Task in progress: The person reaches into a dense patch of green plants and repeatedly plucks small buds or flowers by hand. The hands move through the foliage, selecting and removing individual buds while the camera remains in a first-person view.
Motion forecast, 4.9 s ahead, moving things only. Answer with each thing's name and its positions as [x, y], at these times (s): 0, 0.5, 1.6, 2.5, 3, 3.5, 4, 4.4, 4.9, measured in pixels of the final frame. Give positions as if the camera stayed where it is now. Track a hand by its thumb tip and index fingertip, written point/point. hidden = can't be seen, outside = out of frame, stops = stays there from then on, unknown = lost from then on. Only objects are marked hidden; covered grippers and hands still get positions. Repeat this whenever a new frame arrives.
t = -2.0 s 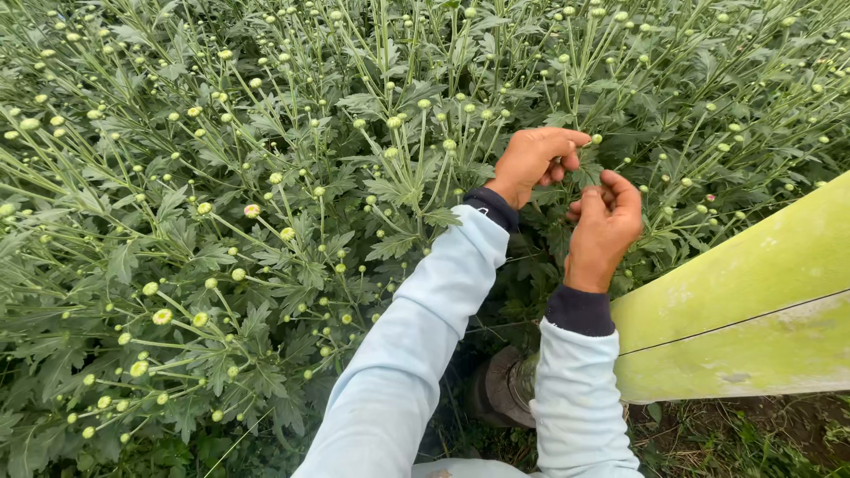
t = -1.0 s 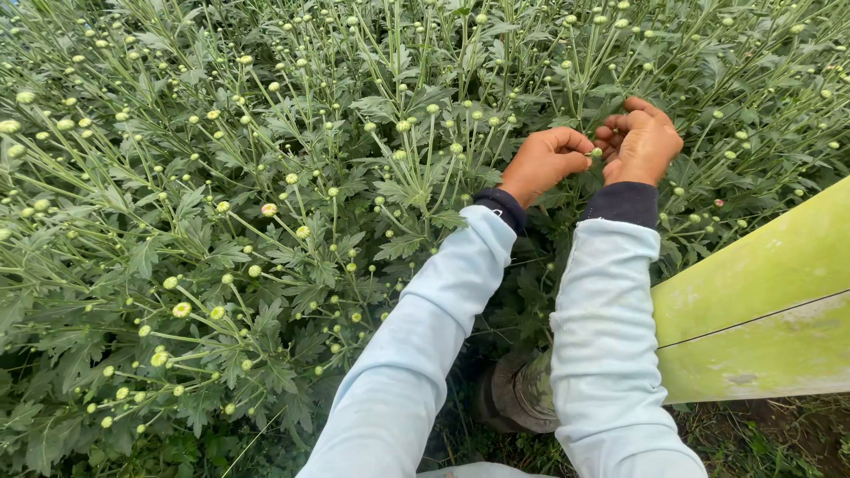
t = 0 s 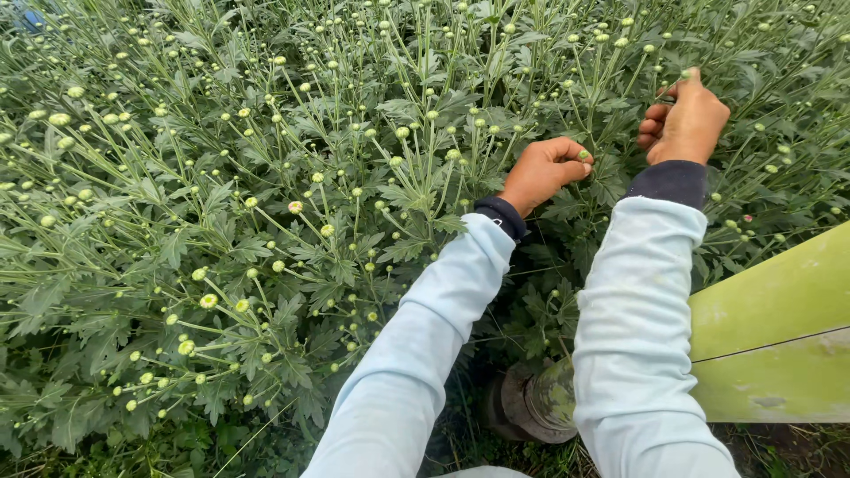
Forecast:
leafy chrysanthemum stem with buds: [591, 104] [589, 105] [585, 102] [597, 100] [596, 113] [593, 121] [573, 106] [587, 111] [664, 117]
left hand: [589, 170]/[589, 163] [586, 169]/[586, 160] [583, 169]/[583, 163] [580, 165]/[595, 155] [574, 121]/[568, 130] [564, 152]/[575, 141] [553, 142]/[555, 142] [565, 146]/[569, 144] [635, 154]/[643, 152]
right hand: [691, 78]/[668, 94] [662, 103]/[657, 106] [643, 107]/[644, 94] [625, 176]/[603, 147] [607, 180]/[602, 168] [606, 184]/[600, 172] [538, 217]/[577, 172] [482, 304]/[475, 306] [566, 182]/[588, 173]

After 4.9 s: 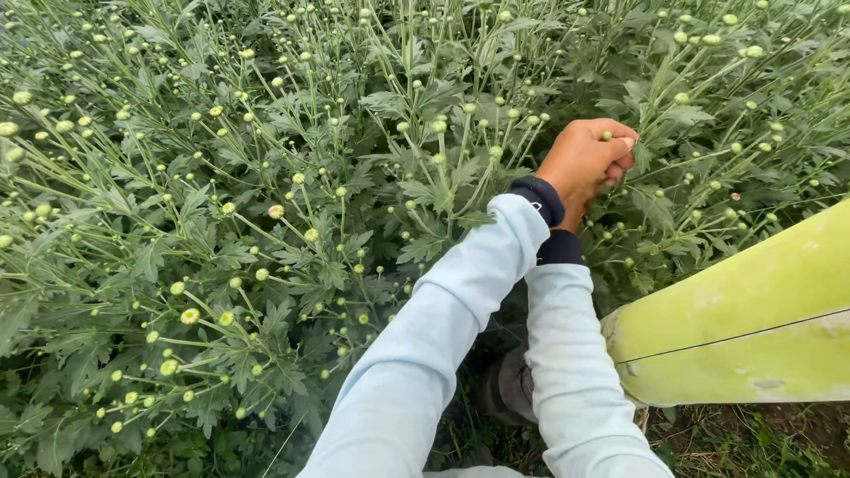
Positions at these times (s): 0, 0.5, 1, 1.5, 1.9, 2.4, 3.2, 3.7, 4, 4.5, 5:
leafy chrysanthemum stem with buds: [656, 104] [658, 102] [663, 95] [657, 100] [656, 109] [664, 108] [662, 126] [646, 73] hidden hidden hidden
left hand: [628, 143]/[635, 141] [622, 143]/[632, 138] [570, 139]/[577, 130] [543, 156]/[551, 148] [547, 169]/[553, 167] [527, 172]/[528, 172] [519, 167]/[517, 169] [525, 175]/[522, 179] [521, 176]/[519, 180] [513, 174]/[509, 178] [505, 175]/[503, 180]
right hand: [557, 173]/[579, 163] [589, 156]/[611, 157] [562, 153]/[587, 157] [579, 157]/[589, 158] [577, 169]/[579, 164] [579, 167]/[579, 164] [590, 168]/[593, 140] [606, 29]/[627, 22] [614, 2]/[624, 18] [631, 37]/[626, 38] [639, 48]/[627, 30]

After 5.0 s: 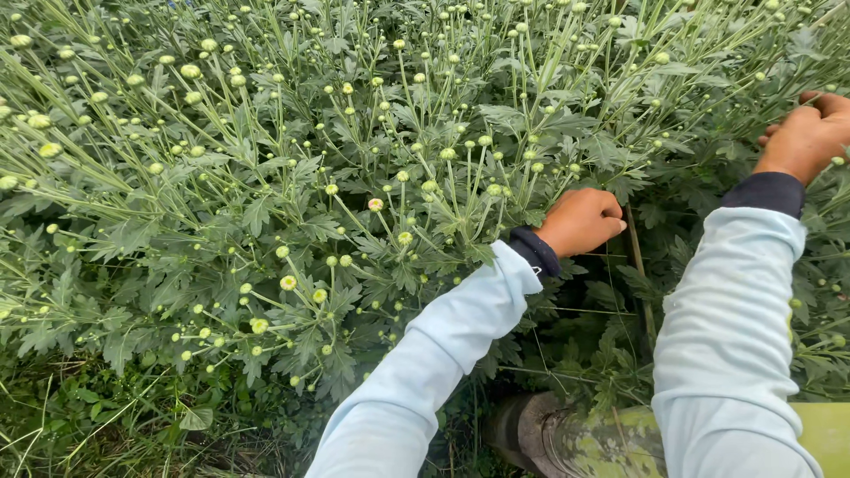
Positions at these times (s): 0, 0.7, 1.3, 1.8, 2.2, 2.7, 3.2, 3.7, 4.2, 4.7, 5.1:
left hand: [620, 223]/[614, 227] [612, 218]/[606, 223] [608, 218]/[600, 222] [607, 218]/[600, 222] [605, 217]/[597, 222] [604, 217]/[597, 221] [604, 217]/[600, 221] [637, 205]/[637, 197] [736, 91]/[714, 43] [765, 64]/[755, 16] [777, 70]/[746, 14]
right hand: [808, 122]/[800, 99] [737, 115]/[720, 126] [733, 119]/[729, 109] [732, 129]/[729, 109] [728, 136]/[729, 110] [726, 121]/[737, 117] [745, 133]/[758, 133] [843, 32]/[817, 62] [790, 73]/[748, 91] [767, 120]/[747, 126] [731, 152]/[732, 129]

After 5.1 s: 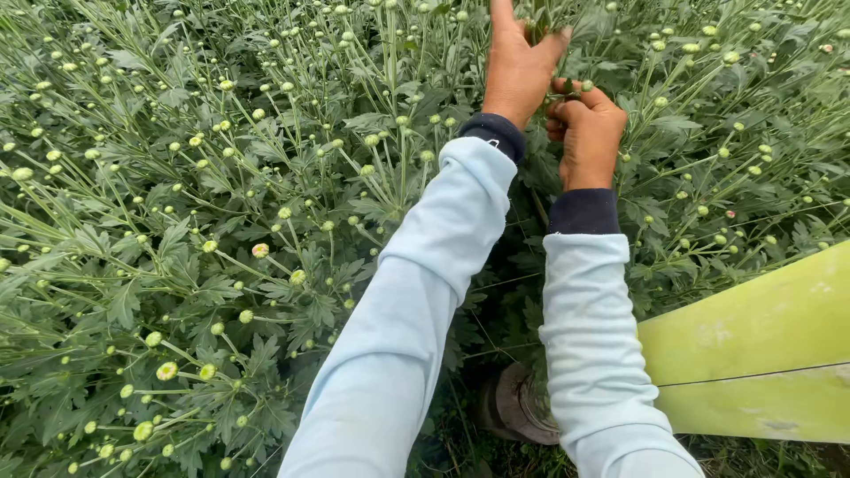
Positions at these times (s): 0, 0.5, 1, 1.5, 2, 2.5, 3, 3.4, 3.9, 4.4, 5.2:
chrysanthemum stem with bud cluster: [545, 27] [514, 30] [511, 36] [514, 37] [518, 40] [526, 42] [534, 45] [536, 46] [553, 51] [635, 60] [664, 70]
left hand: [563, 31]/outside [526, 43]/outside [527, 48]/outside [532, 48]/outside [535, 51]/outside [542, 52]/outside [548, 58]/outside [550, 61]/outside [558, 65]/outside [532, 83]/[535, 69] [574, 44]/[573, 55]
right hand: [560, 110]/[554, 89] [605, 95]/[609, 67] [588, 75]/[595, 73] [598, 92]/[595, 49] [586, 84]/[584, 73] [608, 89]/[622, 71] [572, 72]/[566, 21] [570, 73]/[575, 66] [588, 100]/[562, 73] [616, 96]/[621, 89] [636, 102]/[608, 104]

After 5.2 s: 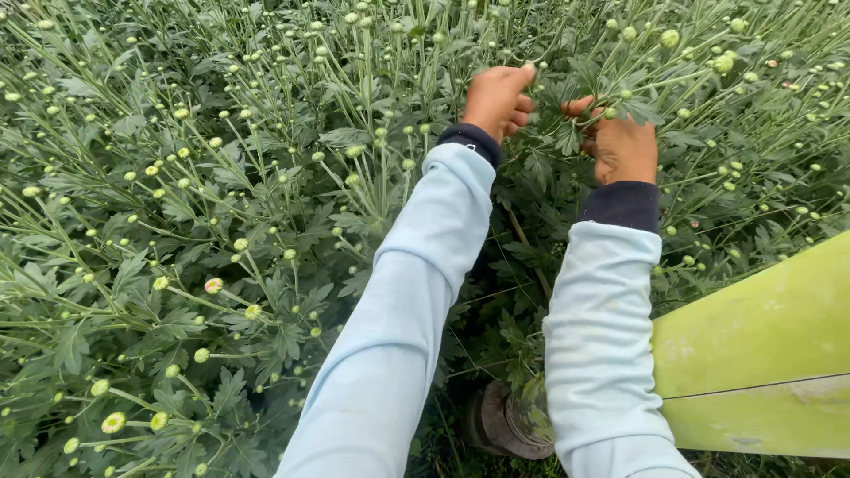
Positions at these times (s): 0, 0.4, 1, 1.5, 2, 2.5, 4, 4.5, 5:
left hand: [529, 68]/[530, 78] [520, 92]/[528, 79] [529, 93]/[524, 96] [516, 100]/[525, 100] [529, 93]/[524, 101] [530, 95]/[521, 111] [437, 91]/[424, 86] [415, 87]/[404, 86] [424, 90]/[410, 87]
right hand: [595, 121]/[569, 123] [595, 111]/[577, 106] [575, 110]/[572, 107] [586, 110]/[572, 106] [590, 121]/[572, 114] [609, 135]/[598, 139] [462, 63]/[487, 56] [459, 68]/[465, 88] [484, 118]/[472, 111]

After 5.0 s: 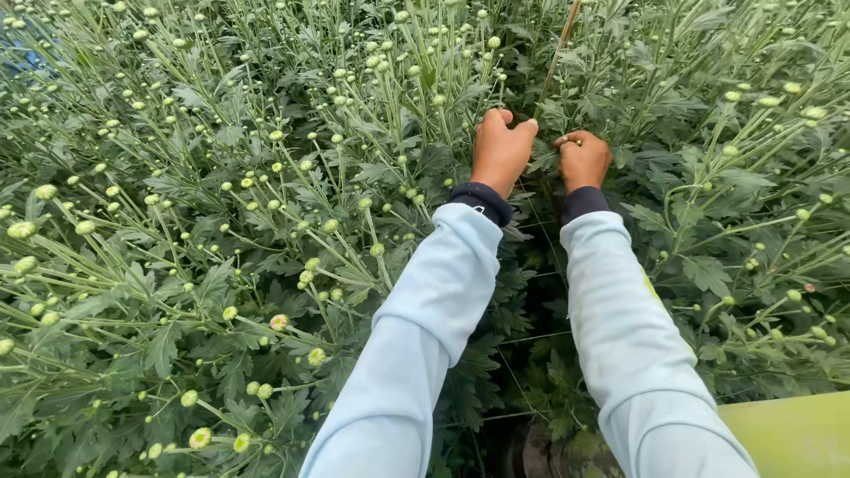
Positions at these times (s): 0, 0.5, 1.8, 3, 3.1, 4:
thin budding stem: hidden hidden hidden [576, 43] [564, 45] [525, 55]
left hand: [527, 121]/[508, 116] [532, 116]/[511, 112] [532, 118]/[508, 112] [587, 43]/[574, 39] [576, 46]/[562, 37] [522, 56]/[523, 46]
right hand: [572, 150]/[560, 142] [568, 149]/[555, 140] [597, 30]/[598, 38] [585, 113]/[587, 132] [587, 128]/[595, 127] [627, 109]/[625, 88]

